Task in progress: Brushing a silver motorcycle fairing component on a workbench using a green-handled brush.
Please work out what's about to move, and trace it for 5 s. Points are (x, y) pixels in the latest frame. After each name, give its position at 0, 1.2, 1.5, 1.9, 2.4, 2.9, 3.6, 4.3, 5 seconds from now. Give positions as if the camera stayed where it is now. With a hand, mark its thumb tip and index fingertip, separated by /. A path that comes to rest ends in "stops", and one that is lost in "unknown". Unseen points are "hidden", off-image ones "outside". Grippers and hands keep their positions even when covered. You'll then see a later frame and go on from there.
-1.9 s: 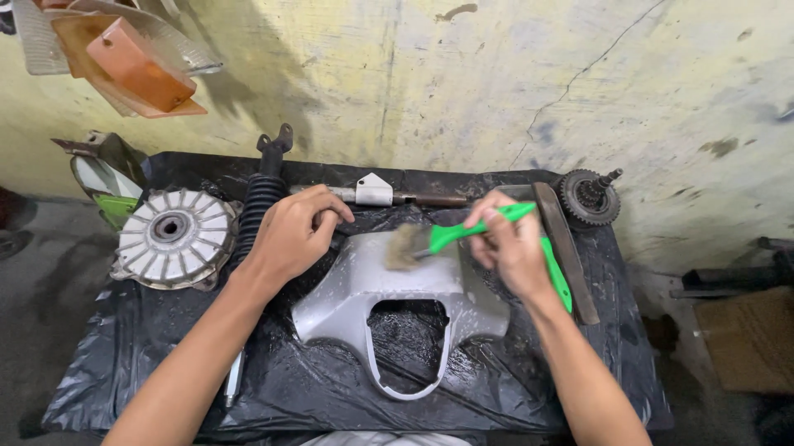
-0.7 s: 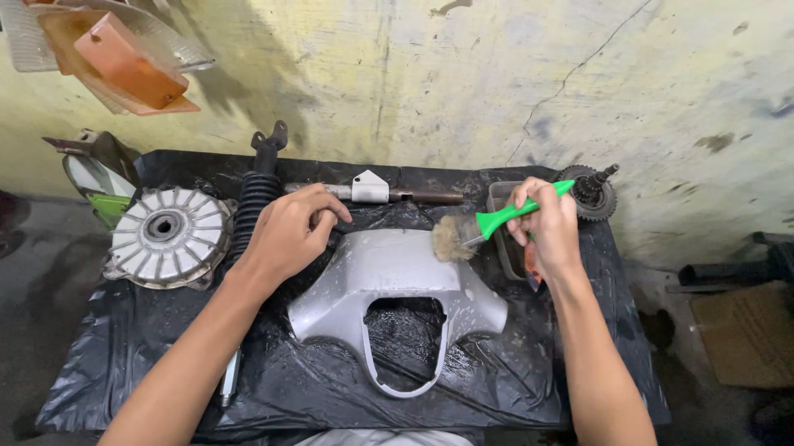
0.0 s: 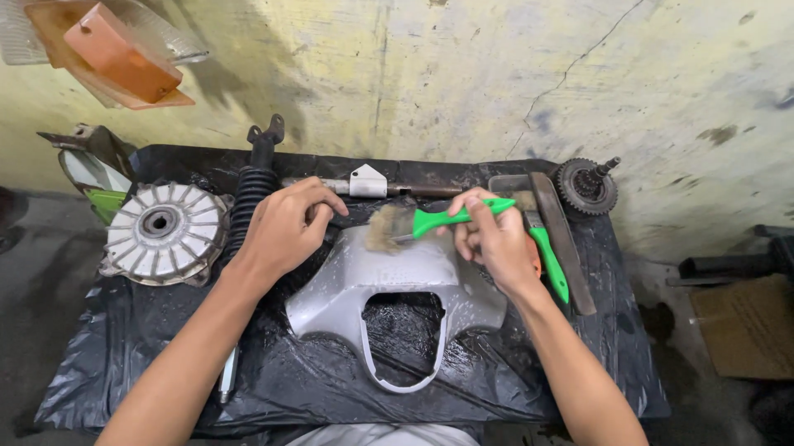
green-handled paintbrush: (433, 221) (458, 216) (434, 223) (433, 229) (405, 239) (469, 247) (486, 238) (478, 239) (485, 234)
right hand: (470, 197)/(449, 209) (496, 191)/(480, 205) (471, 202)/(451, 217) (467, 207)/(444, 226) (440, 222)/(425, 239) (496, 198)/(488, 227) (513, 190)/(509, 217) (505, 189)/(498, 214) (510, 183)/(503, 210)

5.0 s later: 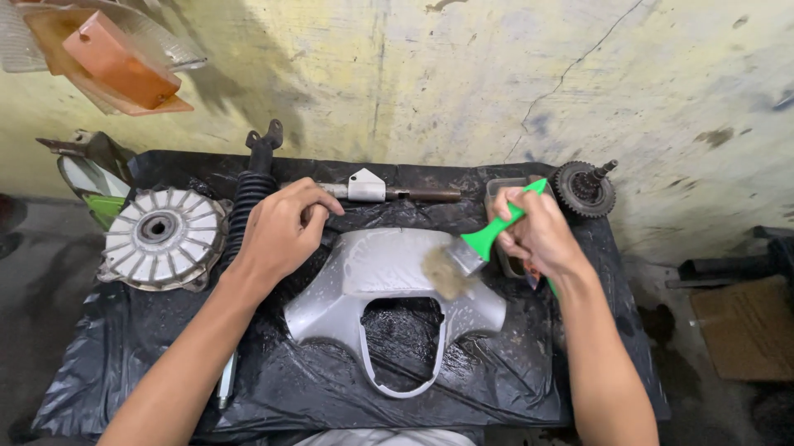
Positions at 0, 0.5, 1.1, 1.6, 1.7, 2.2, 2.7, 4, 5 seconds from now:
green-handled paintbrush: (483, 238) (496, 214) (488, 227) (480, 207) (455, 238) (474, 242) (475, 217) (516, 273) (520, 247)
right hand: (507, 187)/(501, 214) (531, 177)/(520, 198) (517, 183)/(507, 205) (516, 180)/(502, 196) (485, 194)/(475, 216) (501, 193)/(495, 215) (510, 184)/(499, 204) (510, 228)/(520, 254) (530, 199)/(530, 226)

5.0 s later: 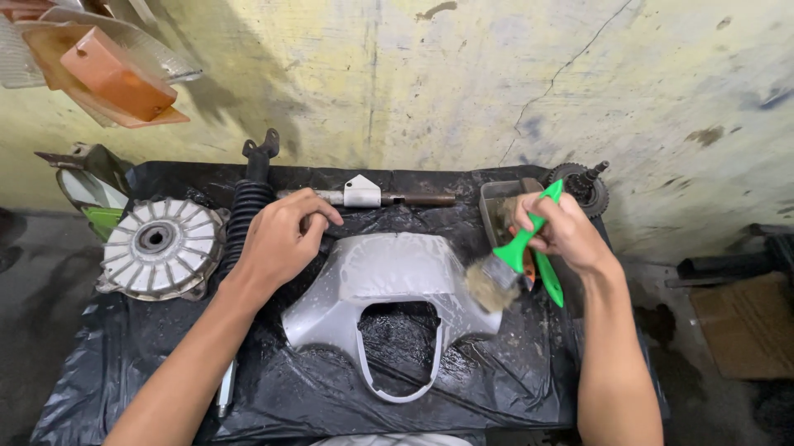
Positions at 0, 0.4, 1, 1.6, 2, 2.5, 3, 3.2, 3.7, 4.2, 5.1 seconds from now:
green-handled paintbrush: (515, 248) (522, 256) (504, 228) (511, 230) (497, 221) (435, 229) (436, 233) (452, 223) (408, 235) (397, 256) (397, 254)
left hand: (319, 213)/(335, 223) (319, 213)/(336, 223) (320, 214)/(334, 222) (319, 214)/(333, 225) (319, 214)/(335, 225) (320, 214)/(332, 225) (318, 214)/(332, 225) (316, 213)/(332, 227) (313, 209)/(328, 219) (299, 198)/(318, 206) (299, 198)/(320, 209)
right hand: (523, 200)/(524, 226) (523, 206)/(527, 233) (525, 182)/(516, 208) (530, 186)/(522, 207) (524, 181)/(514, 199) (467, 200)/(456, 214) (464, 202)/(454, 215) (485, 196)/(473, 209) (437, 224)/(422, 227) (417, 265)/(405, 253) (420, 265)/(407, 261)

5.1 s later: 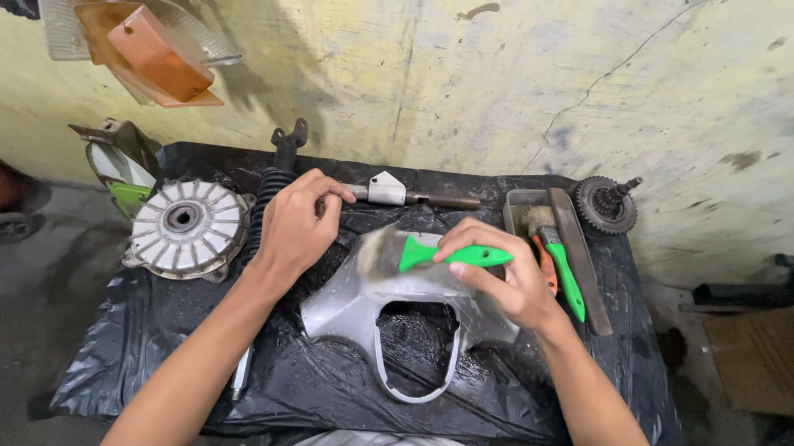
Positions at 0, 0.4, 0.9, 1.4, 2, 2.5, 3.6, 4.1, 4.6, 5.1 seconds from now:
green-handled paintbrush: (427, 254) (455, 248) (426, 256) (464, 254) (484, 222) (491, 247) (501, 239) (506, 250) (493, 220) (469, 229)
right hand: (451, 266)/(436, 261) (483, 252)/(468, 250) (458, 259)/(441, 260) (499, 242)/(485, 246) (524, 211)/(503, 215) (527, 219)/(511, 230) (535, 208)/(521, 223) (534, 208)/(522, 225) (530, 200)/(513, 208) (505, 210)/(485, 214)

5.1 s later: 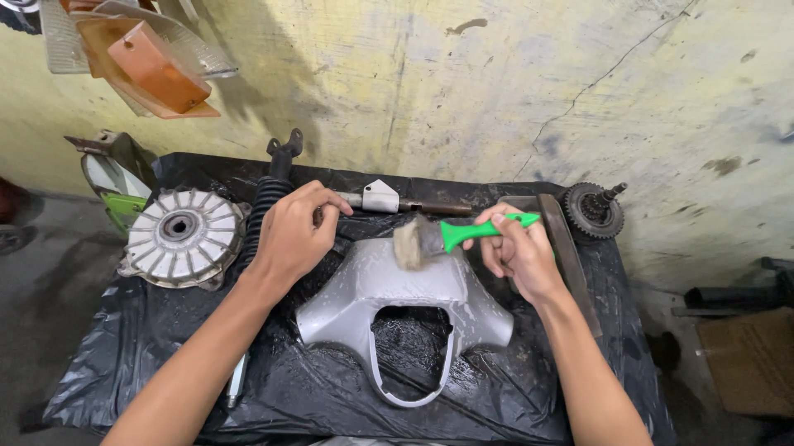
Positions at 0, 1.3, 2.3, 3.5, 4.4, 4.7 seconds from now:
green-handled paintbrush: (460, 233) (477, 236) (471, 243) (466, 252) (471, 254) (468, 261)
left hand: (326, 200)/(345, 212) (374, 257)/(382, 218) (381, 331)/(390, 217) (384, 314)/(384, 197) (375, 282)/(386, 205) (350, 251)/(368, 240)
right hand: (495, 213)/(476, 219) (514, 209)/(498, 219) (508, 216)/(492, 227) (503, 217)/(488, 230) (501, 218)/(488, 230) (501, 227)/(489, 242)

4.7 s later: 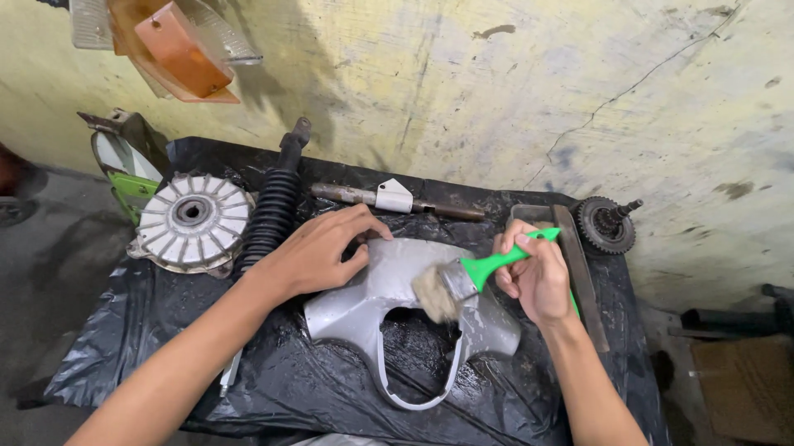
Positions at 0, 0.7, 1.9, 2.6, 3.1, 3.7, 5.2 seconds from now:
green-handled paintbrush: (483, 268) (479, 260) (483, 274) (502, 264) (473, 249) (470, 234) (489, 264)
left hand: (366, 249)/(383, 239) (348, 256)/(355, 252) (363, 248)/(361, 242) (363, 249)/(361, 241) stops
right hand: (519, 236)/(505, 250) (521, 233)/(505, 243) (519, 240)/(502, 252) (540, 232)/(526, 244) (514, 236)/(495, 240) (508, 217)/(487, 224) (526, 232)/(509, 243)

